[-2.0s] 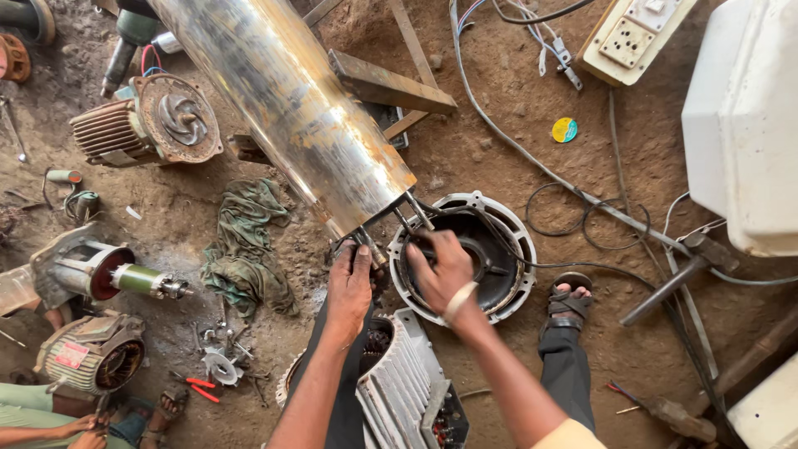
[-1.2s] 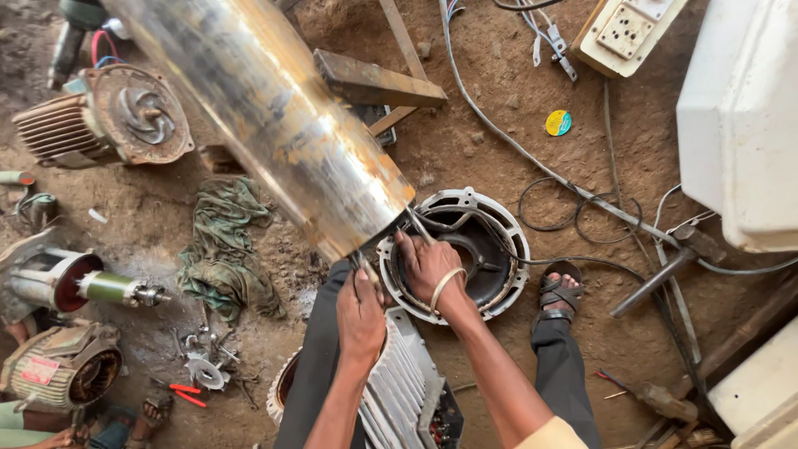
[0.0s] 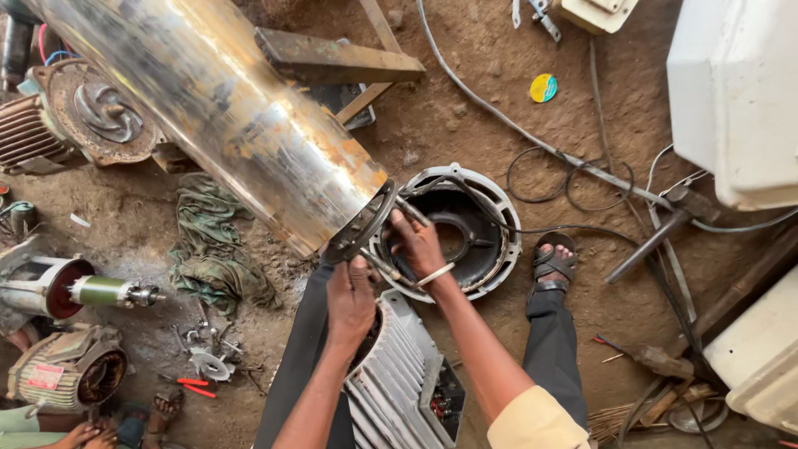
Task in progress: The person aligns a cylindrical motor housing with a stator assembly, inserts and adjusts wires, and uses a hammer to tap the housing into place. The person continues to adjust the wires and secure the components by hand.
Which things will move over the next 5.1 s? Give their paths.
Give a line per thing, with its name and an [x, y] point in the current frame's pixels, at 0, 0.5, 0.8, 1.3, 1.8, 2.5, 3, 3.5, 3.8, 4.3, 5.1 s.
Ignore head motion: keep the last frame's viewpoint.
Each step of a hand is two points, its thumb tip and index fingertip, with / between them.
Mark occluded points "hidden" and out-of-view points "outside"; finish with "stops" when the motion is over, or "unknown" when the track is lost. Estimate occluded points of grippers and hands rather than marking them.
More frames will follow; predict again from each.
steel cylindrical motor housing: [218, 112] [218, 112] [218, 112] [218, 112] [218, 112] [218, 112] [237, 117] [232, 116] [226, 122] [234, 127] [250, 126]
flat metal ring: [364, 224] [382, 229] [390, 247] [392, 252] [399, 255] [379, 246] [365, 246] [371, 235] [373, 242] [370, 242] [371, 229]
black rubber gasket: hidden hidden hidden [403, 168] [356, 230] [365, 218] [362, 219] [364, 224] [363, 227] [361, 230] [356, 224]
left hand: [360, 262]/[367, 264] [385, 273]/[385, 259] [371, 240]/[369, 244] [392, 202]/[400, 195] [354, 248]/[352, 244] [331, 252]/[332, 245] [327, 248]/[318, 255] [329, 246]/[322, 252] [325, 255]/[321, 253] [325, 259]/[316, 259] [333, 254]/[321, 251]
right hand: [393, 213]/[384, 214] [364, 276]/[368, 258] [392, 291]/[391, 276] [400, 298]/[396, 284] [402, 297]/[401, 286] [368, 280]/[365, 268] [340, 288]/[341, 268] [357, 269]/[357, 246] [370, 281]/[362, 260] [364, 279]/[361, 262] [350, 254]/[347, 254]

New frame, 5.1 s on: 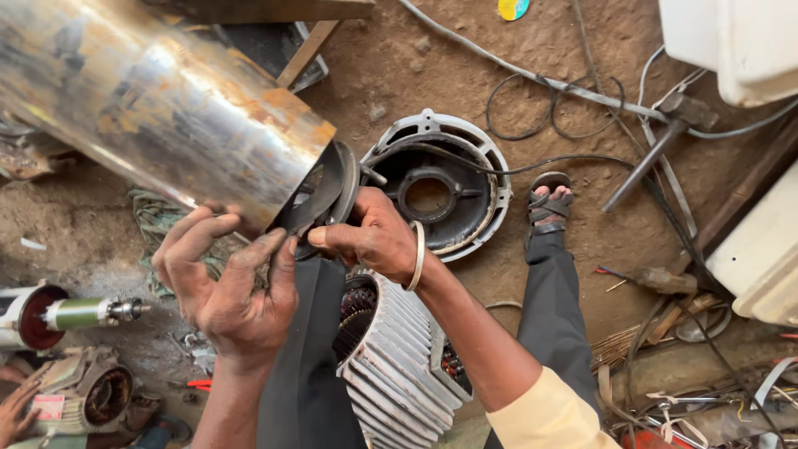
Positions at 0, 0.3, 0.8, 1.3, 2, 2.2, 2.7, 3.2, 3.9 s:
steel cylindrical motor housing: [143, 94] [156, 91] [143, 88] [139, 83] [59, 45] [59, 46] [40, 31] [34, 33] [77, 60]
flat metal ring: [329, 200] [332, 198] [318, 194] [314, 191] [328, 194] [331, 193] [330, 204] hidden hidden
black rubber gasket: [315, 196] [315, 195] [303, 191] [301, 189] [331, 192] hidden hidden hidden hidden
left hand: [294, 237]/[278, 235] [294, 231]/[277, 234] [287, 254]/[266, 237] [293, 199]/[237, 147] [293, 181]/[276, 151] [299, 188]/[281, 156] [300, 203]/[298, 153] [284, 193]/[300, 158] [314, 174]/[302, 143]
right hand: [315, 233]/[313, 233] [329, 220]/[324, 221] [298, 225]/[299, 227] [285, 227]/[284, 201] [328, 226]/[336, 218] [384, 177]/[396, 180] [331, 142]/[299, 84] [302, 131]/[285, 80] [339, 155]/[271, 77]

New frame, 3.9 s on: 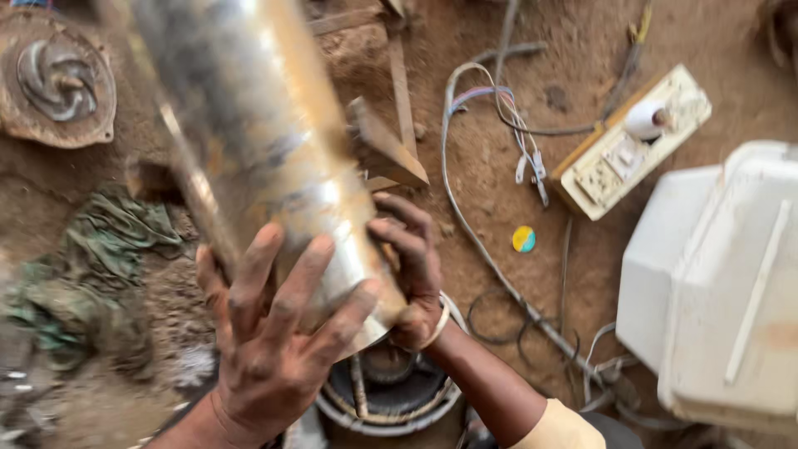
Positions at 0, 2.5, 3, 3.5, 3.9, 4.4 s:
steel cylindrical motor housing: [249, 137] [343, 279] [347, 267] [352, 254] [356, 242] [363, 246]
flat metal ring: hidden [343, 250] [356, 240] [369, 230] [380, 222] [388, 215]
black power cable: [468, 363] [468, 363] [368, 258] [384, 276] [393, 314] [393, 314]
right hand: [407, 322]/[374, 222] [397, 243]/[393, 233] [370, 288]/[358, 289] [379, 269]/[371, 280] [410, 300]/[416, 288] [496, 261]/[480, 209]

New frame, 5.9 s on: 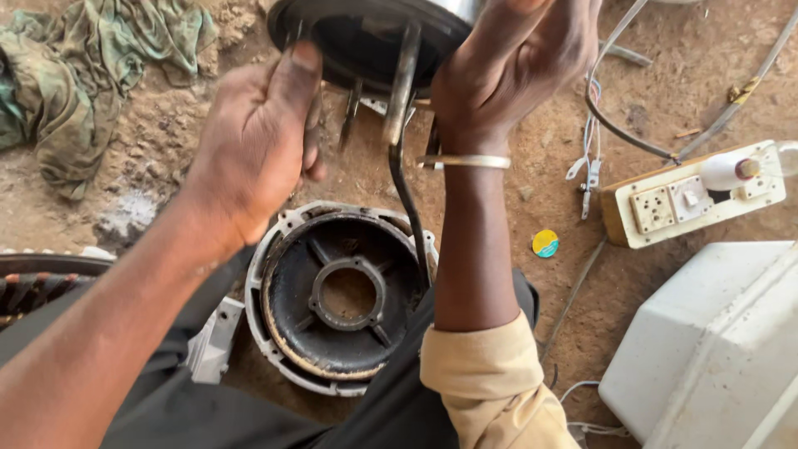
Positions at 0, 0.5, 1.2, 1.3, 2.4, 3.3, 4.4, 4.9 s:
steel cylindrical motor housing: [399, 12] [406, 27] outside stops
metal hammer: hidden hidden hidden hidden outside [528, 252] [502, 173] [511, 169]
left hand: [305, 49]/[306, 126] [318, 95]/[313, 126] [298, 80]/[327, 82] [292, 95]/[326, 103] [333, 98]/[367, 111] [366, 114]/[388, 126] [377, 103]/[376, 121] [384, 94]/[384, 120]
right hand: [540, 9]/outside [532, 27]/outside [653, 204]/[626, 201] [704, 291]/[666, 285] [528, 421]/[535, 441] [523, 262]/[536, 238] [511, 193]/[531, 170] [512, 194]/[543, 169]

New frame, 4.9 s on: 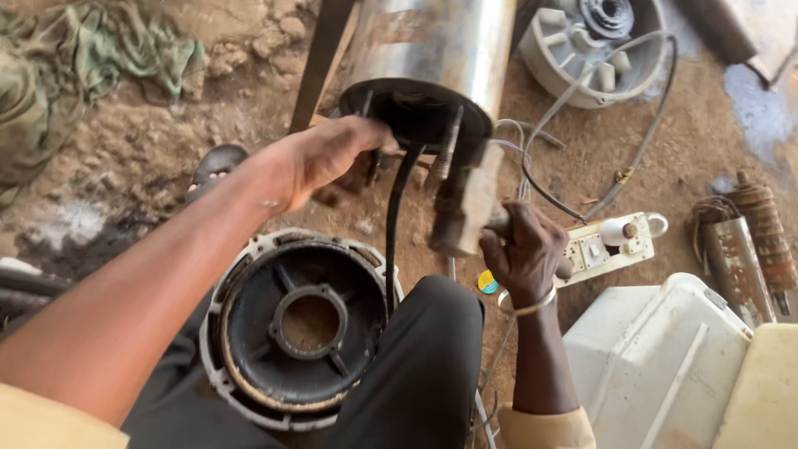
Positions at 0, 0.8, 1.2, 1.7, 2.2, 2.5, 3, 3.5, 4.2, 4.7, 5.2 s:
metal hammer: [484, 210] [493, 344] stops
left hand: [397, 141]/[388, 161] [388, 223]/[378, 133] [387, 202]/[387, 137] [407, 190]/[391, 126] [413, 192]/[412, 117] [414, 176]/[400, 164] [415, 172]/[400, 160] [411, 180]/[398, 131] [395, 169]/[391, 135] [390, 195]/[384, 119] [195, 264]/[174, 216]
right hand: [481, 230]/[503, 213] [506, 291]/[511, 286] [465, 162]/[458, 119] [474, 172]/[474, 110] [460, 178]/[454, 140] [449, 194]/[453, 153] [471, 166]/[468, 140] [463, 173]/[473, 170] [459, 207]/[466, 166] [402, 239]/[407, 233] [328, 57]/[346, 41]

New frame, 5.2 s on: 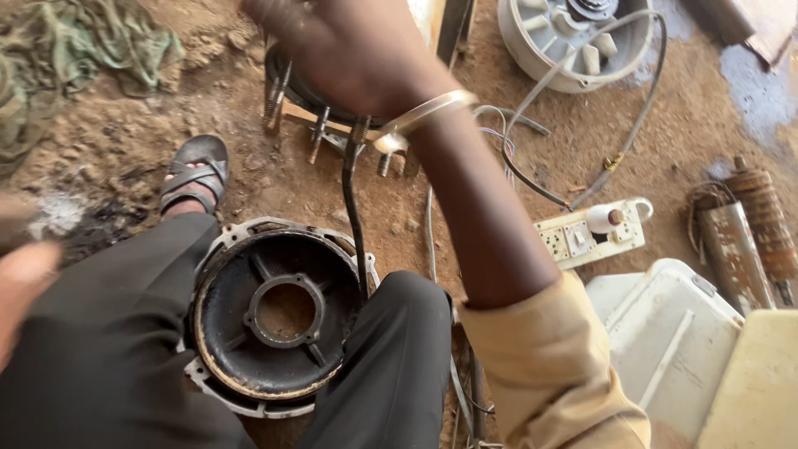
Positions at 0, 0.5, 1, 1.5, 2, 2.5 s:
left hand: [128, 240]/[112, 192] [161, 275]/[146, 238] [83, 371]/[60, 345] [168, 303]/[158, 272] [277, 253]/[274, 245] [398, 273]/[397, 268]
right hand: [240, 20]/[270, 8] [267, 25]/[277, 14] [267, 27]/[288, 12] outside/[336, 12] unknown

